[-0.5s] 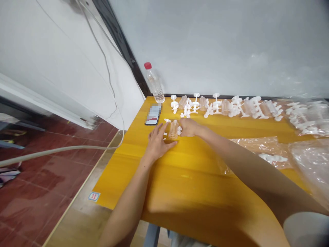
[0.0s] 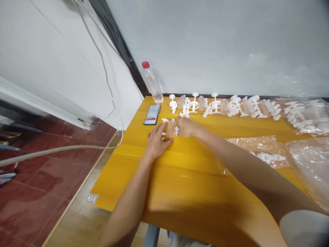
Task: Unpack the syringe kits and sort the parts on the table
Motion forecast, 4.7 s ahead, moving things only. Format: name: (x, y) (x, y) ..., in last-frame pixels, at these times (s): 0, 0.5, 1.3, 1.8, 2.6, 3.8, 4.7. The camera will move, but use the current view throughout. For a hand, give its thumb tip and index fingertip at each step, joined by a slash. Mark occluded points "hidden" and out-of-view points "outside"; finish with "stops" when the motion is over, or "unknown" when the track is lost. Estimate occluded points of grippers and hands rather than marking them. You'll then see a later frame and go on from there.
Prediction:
clear plastic bag: (253, 152) (253, 152) (246, 150) (241, 152) (239, 151) (247, 147) (264, 144)
bunch of small white nozzles: (270, 157) (270, 157) (258, 153) (249, 153) (248, 154) (226, 150) (221, 151)
left hand: (171, 139)/(167, 122) (176, 142)/(168, 122) (227, 153)/(219, 150) (224, 150)/(216, 150) (215, 145)/(205, 141) (222, 152)/(221, 150) (225, 158)/(227, 146)
right hand: (179, 135)/(178, 125) (184, 134)/(181, 121) (267, 162)/(264, 153) (260, 159)/(257, 152) (257, 159)/(256, 151) (290, 140)/(291, 136) (312, 133)/(320, 118)

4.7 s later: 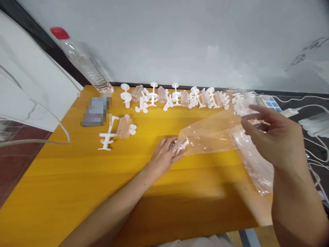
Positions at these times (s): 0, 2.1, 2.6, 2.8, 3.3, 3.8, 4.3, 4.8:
clear plastic bag: (213, 134) outside (266, 166) (265, 162) (246, 149) stops
bunch of small white nozzles: (181, 145) hidden (169, 151) (169, 151) (171, 152) (169, 150) (166, 153) (137, 132)
long white nozzle: hidden hidden (178, 156) (178, 156) (178, 156) (172, 150) (170, 152) (167, 151)
left hand: (183, 152)/(185, 141) (286, 117)/(294, 122) (269, 167)/(267, 154) (274, 161)/(273, 149) (163, 159)/(166, 153) (132, 138)/(132, 137) (159, 158)/(163, 154) (137, 131)/(138, 131)

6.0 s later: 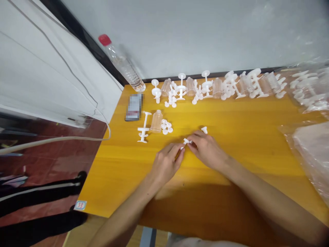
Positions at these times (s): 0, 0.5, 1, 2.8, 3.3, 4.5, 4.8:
long white nozzle: (185, 143) (178, 125) (173, 127) hidden hidden hidden hidden
clear plastic bag: hidden hidden hidden (314, 85) (317, 84) (224, 151) (226, 152)
left hand: (183, 151)/(185, 147) (167, 138)/(168, 139) (171, 141)/(168, 143) (218, 170)/(212, 172) (225, 173)/(221, 175) (209, 150)/(198, 135) (214, 156)/(206, 152)
right hand: (191, 143)/(187, 143) (179, 127)/(178, 129) (203, 133)/(204, 132) (301, 91)/outside outside (227, 161)/(231, 138) (229, 163)/(237, 135)

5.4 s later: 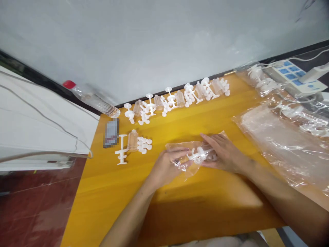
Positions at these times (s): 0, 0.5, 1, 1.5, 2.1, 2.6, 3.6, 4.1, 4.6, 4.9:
clear plastic bag: (195, 156) (198, 146) (212, 122) (220, 130) stops
white syringe plunger: (196, 156) (185, 145) (128, 154) (167, 168) (165, 162) (163, 162) (136, 166) (130, 167) (125, 162) (102, 158)
clear syringe barrel: (211, 154) (213, 143) (167, 138) (186, 161) (179, 156) (176, 155) (151, 160) (146, 161) (141, 153) (117, 143)
white syringe tip cap: hidden hidden (186, 131) (188, 139) (191, 149) (188, 149) (165, 152) (161, 154) (165, 138) (158, 129)
bunch of small white nozzles: hidden hidden (222, 132) (231, 138) stops
left hand: (192, 161)/(195, 155) (176, 149)/(174, 143) (104, 159)/(100, 160) (180, 177)/(172, 155) (169, 158)/(175, 158) (164, 158)/(171, 156) (138, 163)/(147, 159) (134, 168)/(137, 159) (128, 160)/(133, 155) (101, 155)/(107, 151)
right hand: (202, 161)/(200, 134) (208, 154)/(212, 124) (211, 134)/(228, 110) (189, 142)/(207, 158) (189, 136)/(206, 150) (187, 141)/(201, 153) (164, 148)/(173, 156) (157, 146)/(173, 160) (162, 139)/(174, 148) (156, 131)/(166, 135)

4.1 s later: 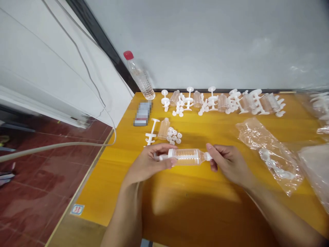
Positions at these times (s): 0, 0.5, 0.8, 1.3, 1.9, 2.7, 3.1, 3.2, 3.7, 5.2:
white syringe plunger: (171, 157) (166, 151) (149, 138) (153, 138) (172, 137) (188, 130) (186, 129) stops
clear syringe barrel: (188, 157) (184, 147) (165, 128) (169, 128) (210, 135) (199, 137) (196, 133) (196, 133) (199, 133) (195, 133)
white syringe tip cap: (208, 156) (216, 141) (195, 127) (189, 127) (189, 127) hidden hidden hidden hidden hidden
left hand: (178, 160)/(176, 151) (172, 150)/(172, 145) (153, 136)/(152, 133) (161, 138)/(158, 132) (177, 142)/(171, 135) (187, 131)/(186, 129) (183, 131)/(185, 128) stops
right hand: (206, 147)/(215, 166) (214, 141)/(217, 155) (193, 128)/(199, 135) (187, 135)/(195, 138) (208, 128)/(209, 137) (196, 134)/(201, 134) (194, 130)/(199, 128) (195, 129)/(200, 127) (196, 129)/(202, 129) (193, 127)/(200, 137)

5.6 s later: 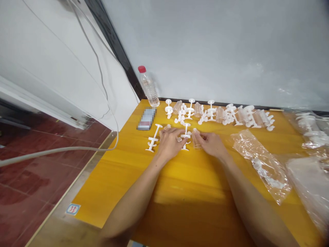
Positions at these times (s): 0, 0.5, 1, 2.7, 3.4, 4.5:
clear plastic bag: (261, 165) (261, 165) (261, 165) (236, 177) (252, 174) outside
bunch of small white nozzles: (266, 174) (266, 174) (266, 174) (250, 185) (224, 173) (220, 165)
right hand: (195, 133)/(200, 144) (193, 133)/(199, 144) (194, 131)/(198, 143) (273, 192)/(271, 181) (299, 165)/(296, 157) outside

